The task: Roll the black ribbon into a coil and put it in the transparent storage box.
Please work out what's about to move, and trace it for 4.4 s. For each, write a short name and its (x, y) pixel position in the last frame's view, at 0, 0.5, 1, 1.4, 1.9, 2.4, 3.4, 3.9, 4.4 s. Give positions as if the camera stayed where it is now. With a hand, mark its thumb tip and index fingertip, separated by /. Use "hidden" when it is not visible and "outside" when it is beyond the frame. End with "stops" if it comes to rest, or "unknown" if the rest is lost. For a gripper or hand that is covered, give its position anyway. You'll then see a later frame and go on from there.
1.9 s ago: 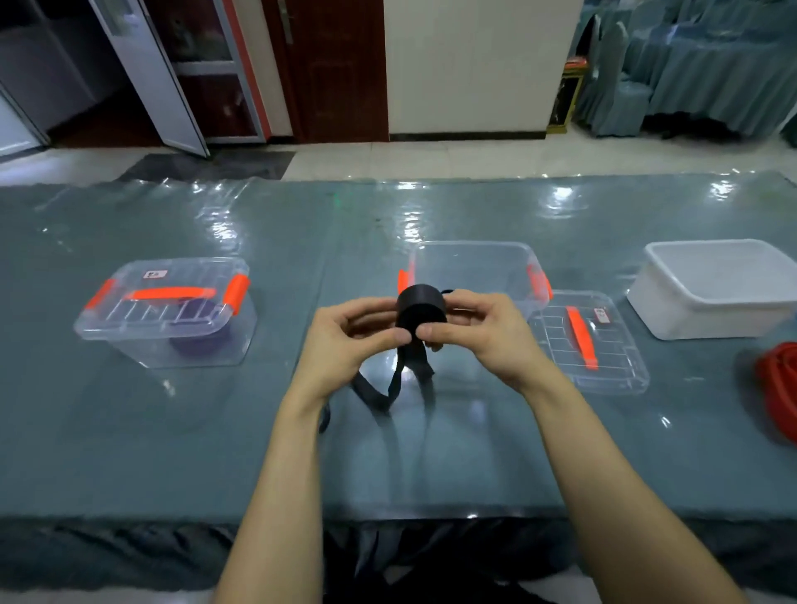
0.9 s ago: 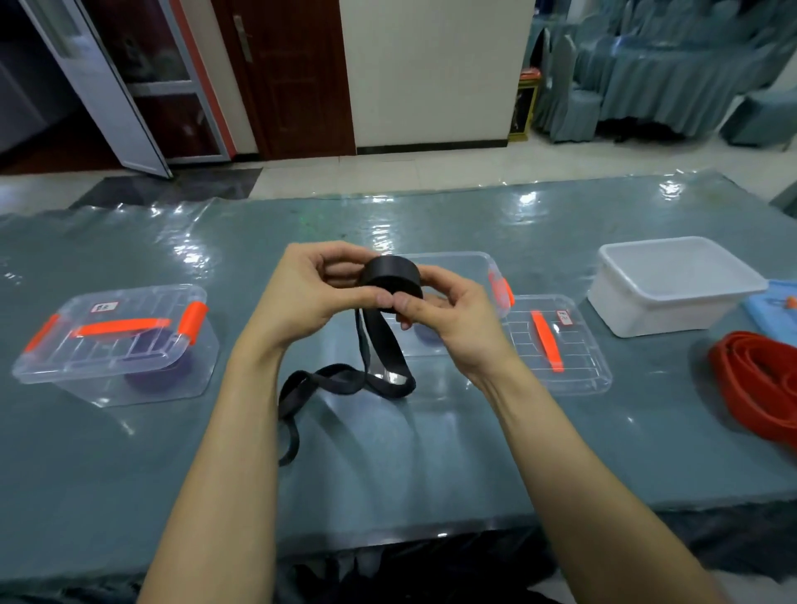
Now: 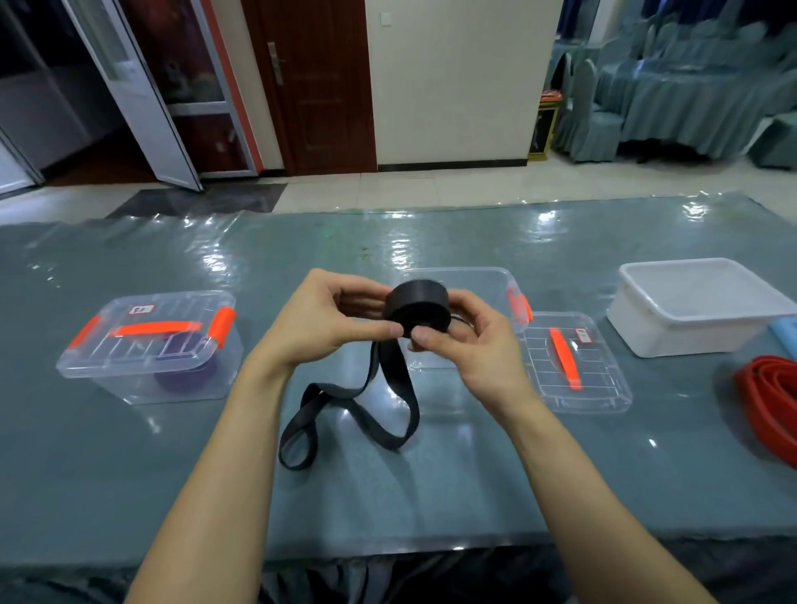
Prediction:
black ribbon: (415, 318) (390, 336) (420, 254) (390, 263) (397, 90) (390, 180) (533, 206) (585, 273) (556, 328)
left hand: (399, 331)/(404, 293) (376, 340)/(390, 321) (400, 267)/(398, 236) (374, 262)/(375, 241) (363, 109)/(366, 69) (386, 180)/(383, 151) (529, 215)/(525, 185) (582, 285)/(575, 254) (549, 338)/(540, 313)
right hand: (414, 336)/(425, 305) (399, 346)/(405, 324) (415, 277)/(420, 254) (396, 263)/(410, 245) (406, 89)/(404, 70) (398, 179)/(401, 140) (546, 222)/(534, 198) (593, 284)/(593, 258) (561, 345)/(563, 329)

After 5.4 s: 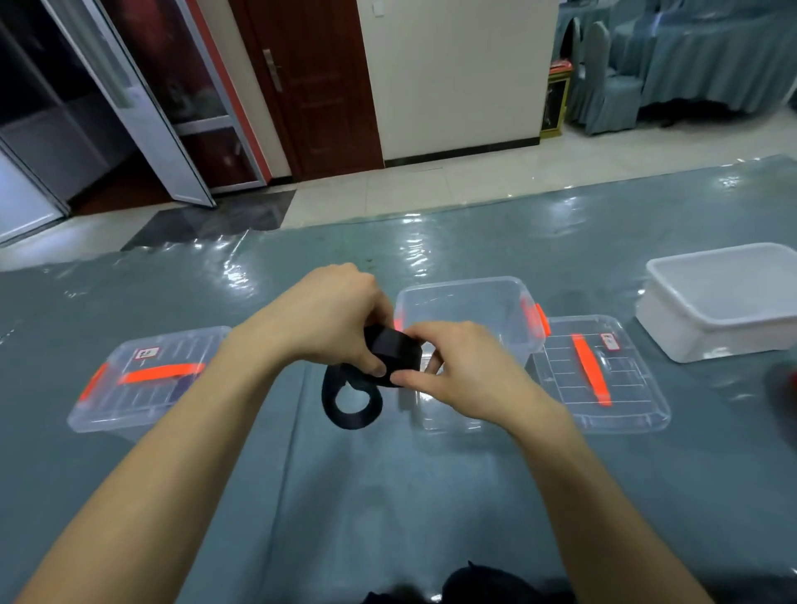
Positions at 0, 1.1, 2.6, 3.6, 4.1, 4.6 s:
black ribbon: (389, 357) (354, 342) (499, 305) (506, 331) (535, 271) (504, 313)
left hand: (386, 367)/(383, 337) (353, 354)/(361, 316) (369, 311)/(392, 330) (497, 338)/(495, 313) (504, 268)/(497, 251) (507, 310)/(512, 287)
right hand: (388, 376)/(402, 354) (368, 356)/(379, 330) (513, 325)/(519, 267) (498, 346)/(519, 335) (544, 276)/(536, 272) (501, 328)/(501, 301)

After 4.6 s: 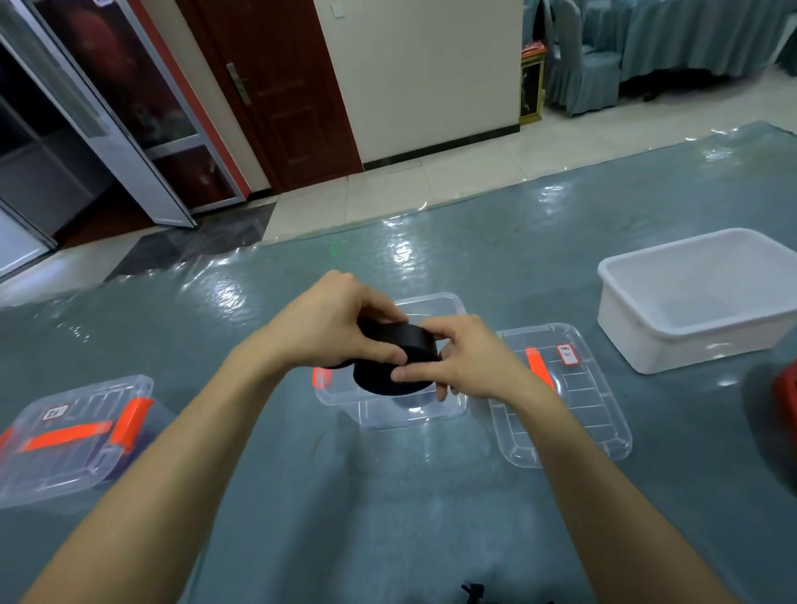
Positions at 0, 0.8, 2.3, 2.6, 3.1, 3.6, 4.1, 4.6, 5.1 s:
black ribbon: (396, 357) (402, 268) (403, 373) (409, 372) (410, 368) (404, 364) stops
transparent lid with orange handle: (563, 391) (563, 391) (563, 391) (563, 391) (554, 397) (554, 396) (478, 356) (394, 331) (397, 352)
left hand: (401, 352)/(408, 322) (375, 259)/(371, 236) (400, 371)/(389, 362) (398, 366)/(377, 353) (405, 370)/(397, 366) (411, 359)/(396, 386) (373, 288)/(379, 299) (323, 336)/(309, 321) (333, 356)/(325, 349)
right hand: (393, 376)/(400, 339) (408, 267)/(406, 275) (410, 397)/(425, 353) (444, 308)/(438, 305) (542, 395)/(549, 397) (536, 381)/(559, 390) (474, 350)/(498, 342) (462, 314)/(466, 312) (463, 331)/(467, 325)

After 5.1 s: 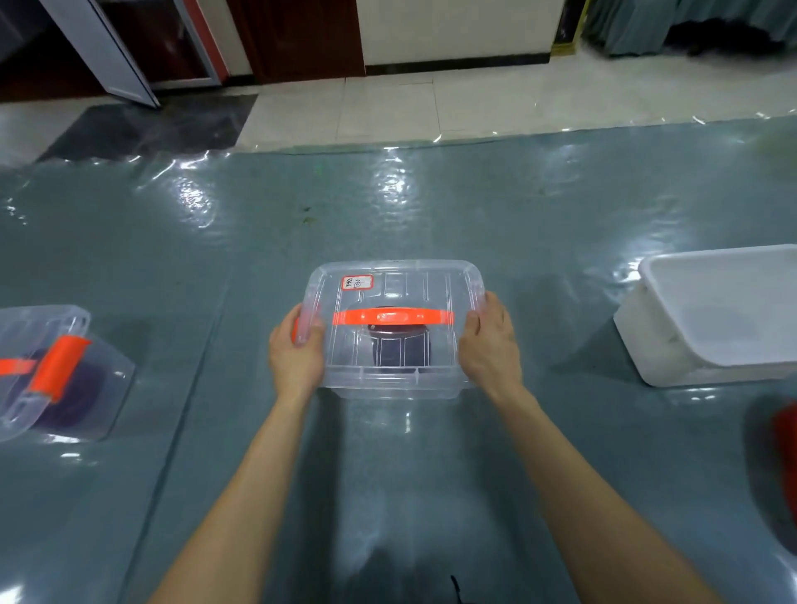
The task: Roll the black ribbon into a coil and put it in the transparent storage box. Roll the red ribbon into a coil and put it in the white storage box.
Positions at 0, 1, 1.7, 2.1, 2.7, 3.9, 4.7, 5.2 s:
red ribbon: (787, 455) (787, 455) (787, 455) (762, 475) (719, 455) outside outside outside
left hand: (319, 319)/(310, 307) (313, 336)/(310, 326) (473, 394)/(466, 357) (689, 484)/(663, 443) outside/(787, 453) outside unknown
right hand: (477, 315)/(480, 307) (482, 325)/(488, 290) (611, 450)/(612, 458) outside outside outside unknown

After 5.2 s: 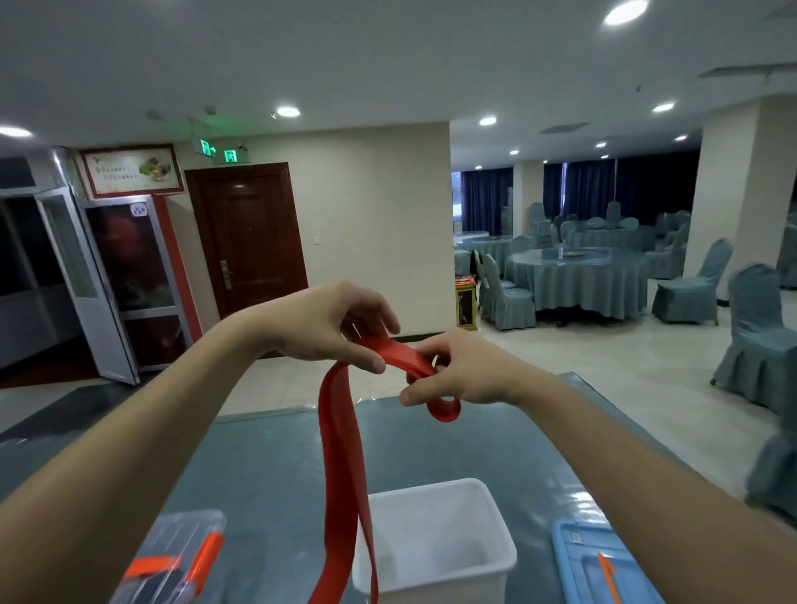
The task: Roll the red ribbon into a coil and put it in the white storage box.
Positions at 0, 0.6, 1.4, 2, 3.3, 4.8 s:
red ribbon: (392, 357) (376, 381) (385, 447) (341, 483) (339, 512) (340, 478)
left hand: (386, 362)/(398, 327) (372, 394)/(372, 360) (390, 460)/(372, 439) (347, 495)/(354, 474) (351, 531)/(345, 481) (359, 499)/(352, 465)
right hand: (397, 397)/(412, 384) (394, 414)/(403, 383) (406, 450)/(407, 444) (356, 508)/(365, 465) (372, 528)/(371, 493) (364, 502)/(368, 471)

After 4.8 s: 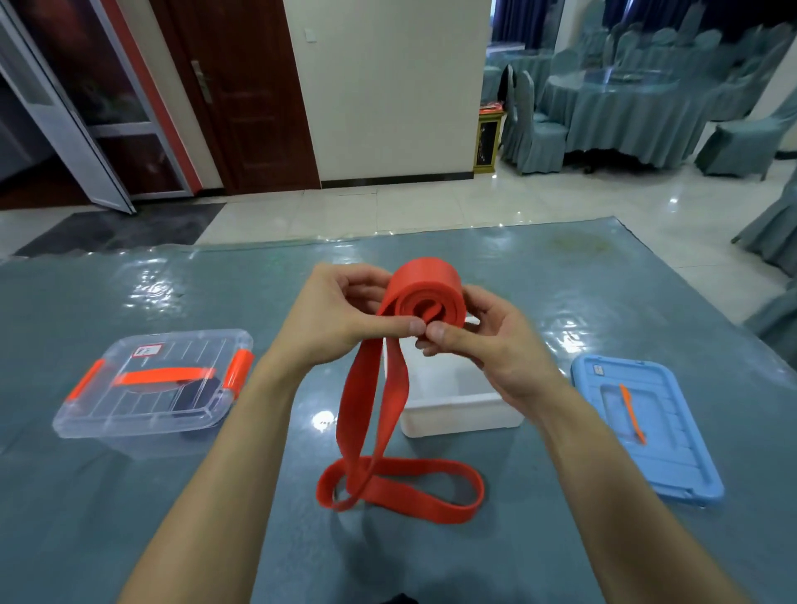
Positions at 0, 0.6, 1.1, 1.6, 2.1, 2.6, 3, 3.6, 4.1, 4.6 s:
red ribbon: (421, 303) (414, 354) (469, 311) (498, 370) (555, 361) (565, 317) (615, 303) (564, 354) (579, 342) (604, 312)
left hand: (419, 329)/(405, 293) (414, 380)/(406, 335) (474, 340)/(466, 278) (500, 401)/(495, 341) (541, 388)/(537, 336) (565, 341)/(551, 287) (627, 340)/(601, 264) (557, 380)/(548, 336) (580, 378)/(567, 314) (514, 372)/(505, 347)
right hand: (425, 333)/(426, 300) (409, 381)/(422, 352) (484, 338)/(490, 297) (502, 400)/(504, 355) (560, 397)/(553, 335) (587, 328)/(575, 297) (631, 331)/(612, 278) (582, 398)/(556, 343) (584, 370)/(578, 343) (634, 331)/(626, 310)

